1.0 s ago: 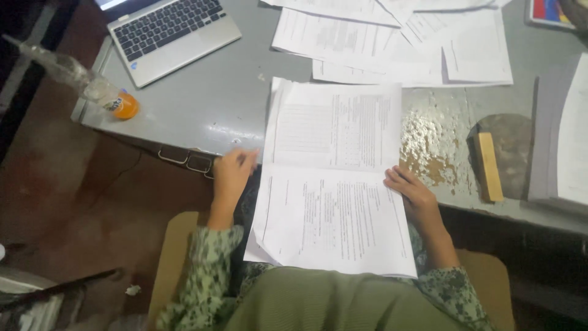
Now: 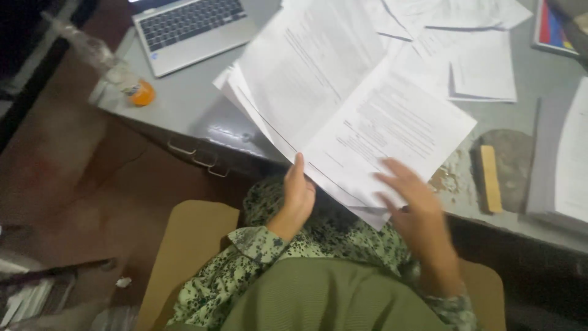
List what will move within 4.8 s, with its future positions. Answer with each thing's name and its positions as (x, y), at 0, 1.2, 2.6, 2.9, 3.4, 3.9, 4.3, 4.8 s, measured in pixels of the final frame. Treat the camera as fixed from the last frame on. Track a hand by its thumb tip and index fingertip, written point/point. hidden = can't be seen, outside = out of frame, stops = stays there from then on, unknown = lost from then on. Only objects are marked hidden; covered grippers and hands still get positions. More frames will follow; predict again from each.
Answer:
stack of printed white sheets: (342, 106) (350, 123) (342, 130) (343, 128) (364, 146) (350, 152) (333, 158) (331, 158)
left hand: (296, 162)/(302, 160) (271, 166)/(275, 173) (276, 176)/(269, 179) (319, 179)/(301, 162) (308, 169)/(311, 176) (318, 176)/(318, 180) (291, 157)/(292, 166) (292, 159)/(289, 164)
right hand: (377, 195)/(372, 177) (340, 188)/(334, 171) (382, 201)/(399, 192) (372, 199)/(384, 182) (387, 206)/(385, 207) (384, 209)/(380, 211) (371, 216)/(360, 215) (368, 212)/(360, 214)

